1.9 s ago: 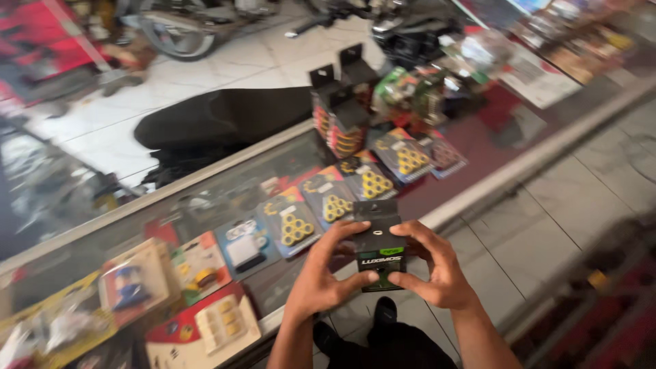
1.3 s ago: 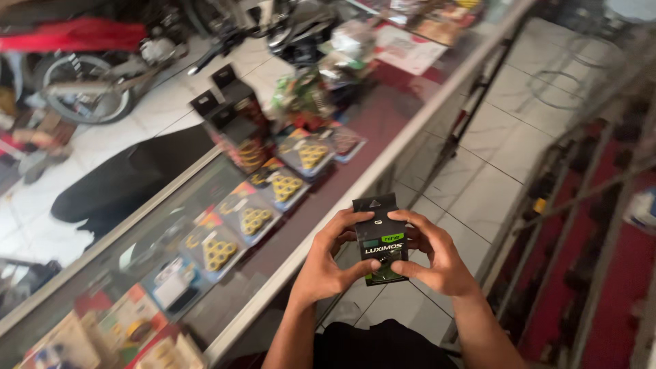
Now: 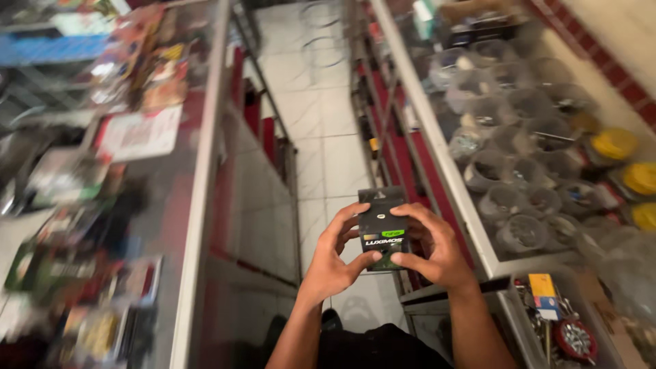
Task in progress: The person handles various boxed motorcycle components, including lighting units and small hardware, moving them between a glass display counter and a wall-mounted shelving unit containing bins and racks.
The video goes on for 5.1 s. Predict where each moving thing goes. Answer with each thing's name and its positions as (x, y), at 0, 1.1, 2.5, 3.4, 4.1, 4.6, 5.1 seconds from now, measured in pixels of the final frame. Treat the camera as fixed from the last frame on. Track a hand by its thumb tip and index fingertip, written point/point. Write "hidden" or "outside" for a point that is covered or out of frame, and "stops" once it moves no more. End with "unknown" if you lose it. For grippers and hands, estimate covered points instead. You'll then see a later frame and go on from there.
black and green Luximos box: (384, 235) (440, 218) outside outside outside outside outside
left hand: (381, 257)/(369, 207) (430, 238)/(443, 187) outside outside outside outside outside
right hand: (393, 259)/(394, 212) (437, 244)/(459, 204) outside outside outside outside outside

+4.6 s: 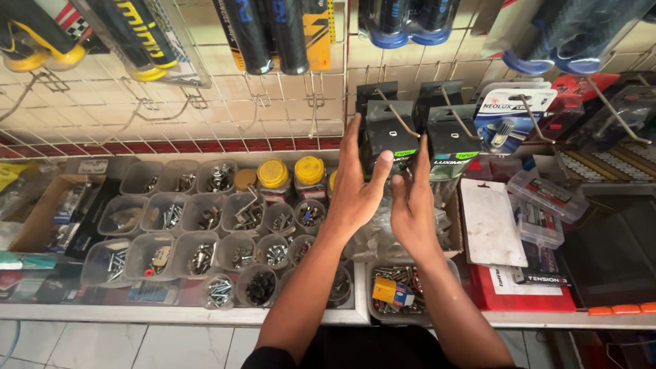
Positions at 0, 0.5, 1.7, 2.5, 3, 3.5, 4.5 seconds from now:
left hand: (389, 154)/(354, 115) (366, 197)/(341, 162) outside outside outside unknown
right hand: (400, 176)/(426, 135) (403, 214)/(421, 178) outside outside outside outside unknown

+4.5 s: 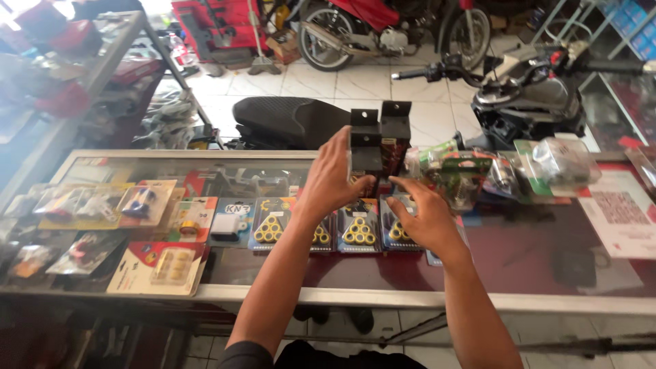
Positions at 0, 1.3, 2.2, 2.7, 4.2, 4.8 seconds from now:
black N Max box with yellow spring picture: (366, 162) (375, 163) (371, 169) (379, 188) (459, 335) outside
left hand: (371, 180)/(345, 125) (374, 176)/(369, 113) (368, 179)/(363, 121) (374, 202)/(350, 132) (437, 354)/(461, 292) outside
right hand: (389, 200)/(393, 177) (386, 186)/(394, 162) (390, 189)/(398, 160) (373, 214)/(403, 159) (447, 356)/(517, 329) outside

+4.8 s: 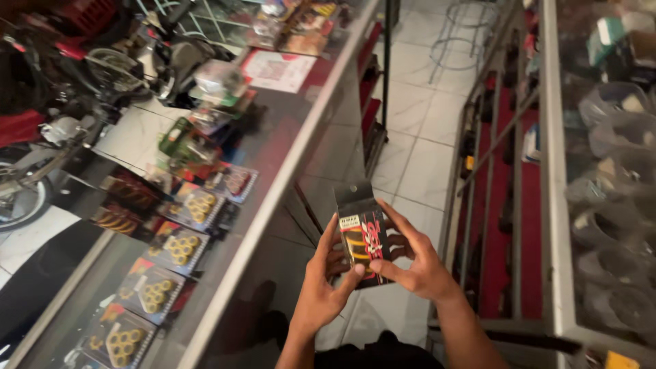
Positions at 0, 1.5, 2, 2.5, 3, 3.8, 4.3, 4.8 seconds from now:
black N Max box with yellow spring picture: (364, 238) (528, 232) (598, 260) outside outside outside outside outside
left hand: (364, 267)/(335, 215) (497, 240)/(527, 199) (559, 270)/(600, 231) outside outside outside outside outside
right hand: (371, 267)/(379, 201) (498, 255)/(578, 234) (555, 275)/(655, 278) outside outside outside outside outside

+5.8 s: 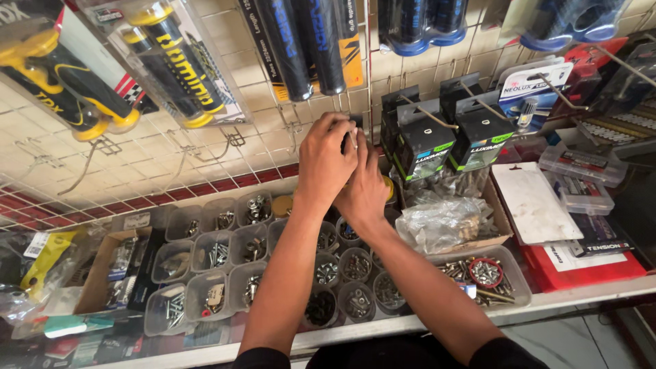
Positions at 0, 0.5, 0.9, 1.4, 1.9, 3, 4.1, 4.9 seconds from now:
left hand: (352, 133)/(352, 127) (348, 129)/(347, 118) (348, 130)/(347, 119) (344, 162)/(330, 127) (332, 242)/(316, 212) outside outside unknown
right hand: (331, 177)/(356, 130) (336, 178)/(355, 130) (338, 176)/(356, 132) (343, 173)/(354, 130) (347, 240)/(345, 206) outside outside unknown

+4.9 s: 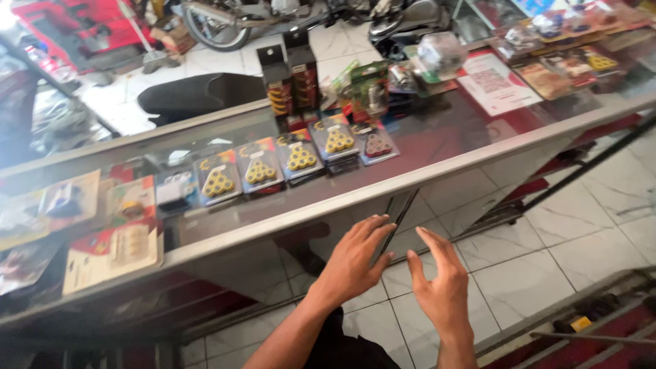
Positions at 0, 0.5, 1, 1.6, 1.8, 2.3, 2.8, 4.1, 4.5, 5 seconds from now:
black N Max box with yellow spring picture: (277, 84) (277, 84) (277, 84) (273, 115) (274, 116) (267, 128) (261, 151) (339, 234) (390, 257) (483, 314)
left hand: (390, 256)/(392, 224) (341, 230)/(337, 200) (313, 219)/(304, 191) (291, 135)/(231, 86) (287, 133)/(240, 86) (278, 142)/(223, 103) (271, 168)/(249, 141) (339, 255)/(335, 215) (384, 277)/(391, 237) (467, 325)/(484, 281)
right hand: (411, 252)/(420, 228) (365, 245)/(369, 218) (334, 225)/(333, 199) (303, 123)/(298, 93) (299, 127)/(292, 96) (298, 129)/(292, 104) (301, 131)/(297, 106) (342, 273)/(355, 213) (381, 296)/(407, 240) (457, 341)/(506, 297)

